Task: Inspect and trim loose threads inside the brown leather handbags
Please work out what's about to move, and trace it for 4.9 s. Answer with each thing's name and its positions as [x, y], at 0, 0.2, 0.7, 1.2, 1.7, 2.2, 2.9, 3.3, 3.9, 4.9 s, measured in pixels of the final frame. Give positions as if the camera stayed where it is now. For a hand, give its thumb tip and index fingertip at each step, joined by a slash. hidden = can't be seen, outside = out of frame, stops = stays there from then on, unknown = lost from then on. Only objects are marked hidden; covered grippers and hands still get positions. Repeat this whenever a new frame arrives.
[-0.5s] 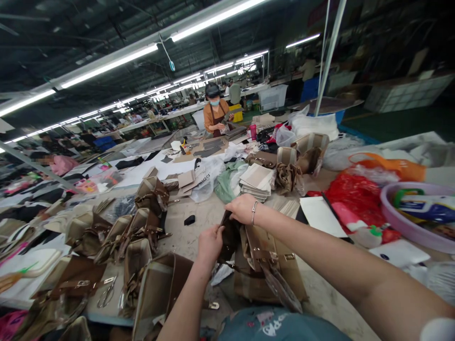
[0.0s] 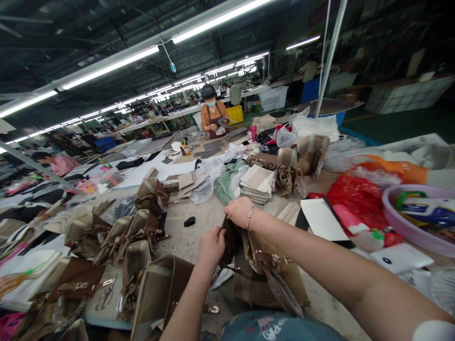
left hand: [223, 230]/[223, 231] [228, 228]/[223, 219] [225, 219]/[224, 216] [227, 215]/[226, 221] [228, 214]/[224, 220] [217, 218]/[217, 227] [249, 234]/[251, 224] [255, 240]/[255, 226] [250, 230]/[249, 233] [253, 233]/[251, 233]
right hand: [228, 216]/[230, 215] [227, 215]/[230, 215] [243, 221]/[240, 205] [255, 286]/[250, 236] [262, 268]/[254, 233] [273, 243]/[264, 231] [268, 228]/[264, 222] [268, 231]/[263, 233] [267, 232]/[259, 229] [266, 234]/[257, 233]

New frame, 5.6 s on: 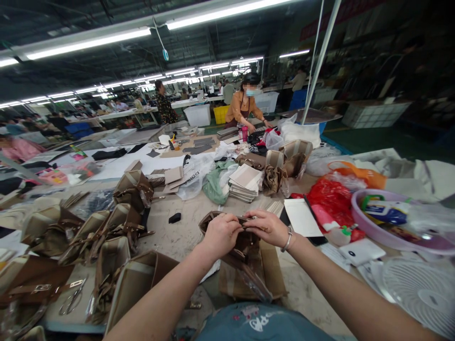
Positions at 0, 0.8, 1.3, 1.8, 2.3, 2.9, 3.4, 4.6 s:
brown leather handbag: [237, 247] [239, 243] [238, 235] [237, 240] [236, 238] [231, 235] [232, 235] [236, 237]
left hand: [241, 229]/[241, 231] [240, 215]/[238, 218] [237, 213]/[237, 218] [232, 221]/[232, 218] [232, 211]/[230, 216] [230, 211]/[227, 214] [224, 211]/[224, 212] [229, 210]/[227, 212]
right hand: [249, 229]/[243, 227] [248, 216]/[248, 219] [243, 221]/[246, 218] [244, 216]/[246, 219] [245, 214]/[248, 219] [238, 209]/[243, 213] [242, 213]/[248, 220] [241, 216]/[253, 219]

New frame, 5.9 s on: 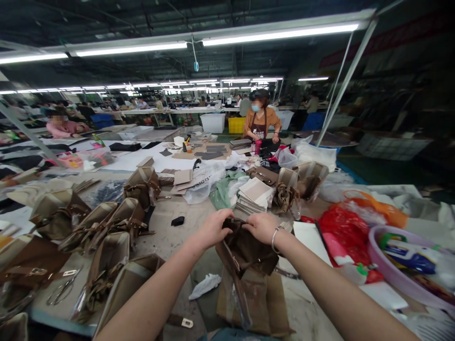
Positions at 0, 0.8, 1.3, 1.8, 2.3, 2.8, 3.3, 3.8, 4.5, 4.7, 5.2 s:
brown leather handbag: [246, 251] [246, 250] [247, 251] [244, 264] [249, 267] [249, 266] [249, 267] [246, 265] stops
left hand: [230, 232]/[235, 219] [235, 220]/[232, 222] [236, 230]/[229, 208] [229, 232]/[234, 220] [234, 229]/[239, 224] [235, 228]/[239, 227] [236, 229]/[238, 228] [233, 227]/[235, 227] stops
right hand: [243, 226]/[250, 229] [240, 228]/[247, 226] [241, 220]/[246, 223] [248, 226]/[253, 232] [251, 230]/[258, 235] [249, 235]/[256, 235] [246, 235]/[249, 229] [239, 227]/[241, 229] [239, 225]/[243, 229] [239, 226]/[243, 229] [236, 228]/[239, 228]

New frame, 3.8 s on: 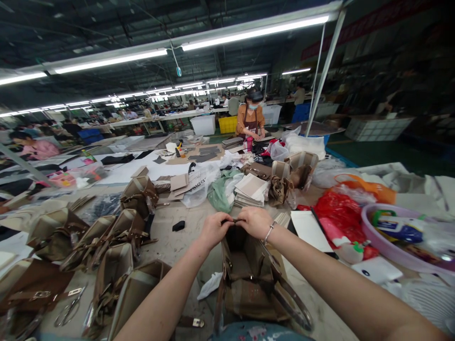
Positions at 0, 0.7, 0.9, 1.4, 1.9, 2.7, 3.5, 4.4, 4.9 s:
brown leather handbag: [247, 258] [245, 256] [246, 257] [245, 259] [240, 258] [243, 258] [250, 260] [218, 228] [252, 258]
right hand: [236, 223]/[239, 224] [236, 221]/[240, 224] [236, 222]/[240, 224] [233, 224]/[237, 224] [234, 224]/[239, 225] [237, 224]/[242, 226] [243, 225]/[250, 227] [283, 264]/[258, 243] [264, 265]/[259, 250]

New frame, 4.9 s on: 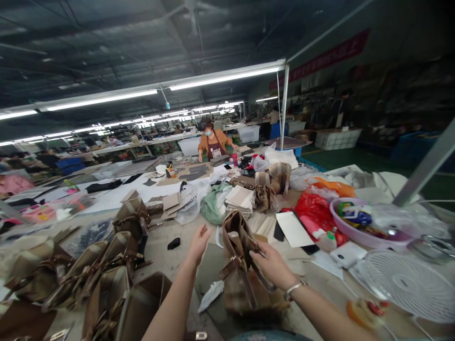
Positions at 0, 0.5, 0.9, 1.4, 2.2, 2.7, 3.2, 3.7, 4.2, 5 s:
brown leather handbag: [242, 248] [236, 249] [236, 253] [234, 256] [235, 254] [233, 252] stops
left hand: [211, 230]/[208, 225] [219, 258]/[217, 238] [222, 253]/[222, 245] [225, 255]/[223, 243] [221, 253]/[217, 240] [217, 253]/[218, 250] [216, 255]/[218, 250] [216, 253]/[208, 242] [214, 249]/[210, 240] [214, 248]/[210, 241]
right hand: [251, 251]/[247, 241] [257, 263]/[251, 250] [254, 245]/[245, 234] [224, 244]/[224, 245] [225, 244]/[223, 242] [223, 243]/[223, 245] [225, 243]/[221, 246] [221, 240]/[223, 240] [219, 239]/[224, 238] [224, 228]/[223, 224]

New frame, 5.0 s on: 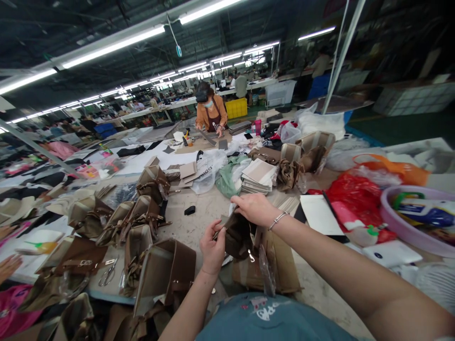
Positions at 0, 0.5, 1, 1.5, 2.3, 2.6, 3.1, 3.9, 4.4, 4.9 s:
brown leather handbag: [244, 236] [242, 236] [242, 237] [239, 234] [251, 239] [252, 240] [255, 232] [255, 225] [255, 224] [257, 220]
left hand: [224, 230]/[220, 222] [228, 238]/[221, 224] [225, 233]/[226, 227] [226, 235]/[216, 221] [240, 228]/[242, 221] [240, 226]/[243, 222] [252, 237]/[245, 215] [244, 211]/[243, 215] [251, 203]/[248, 205] [253, 201]/[250, 194]
right hand: [237, 211]/[236, 206] [238, 211]/[241, 211] [237, 211]/[241, 211] [236, 209]/[240, 210] [251, 209]/[253, 212] [251, 209]/[253, 211] [250, 208]/[253, 210] [256, 197]/[257, 197] [255, 196]/[256, 196] [258, 238]/[275, 199]

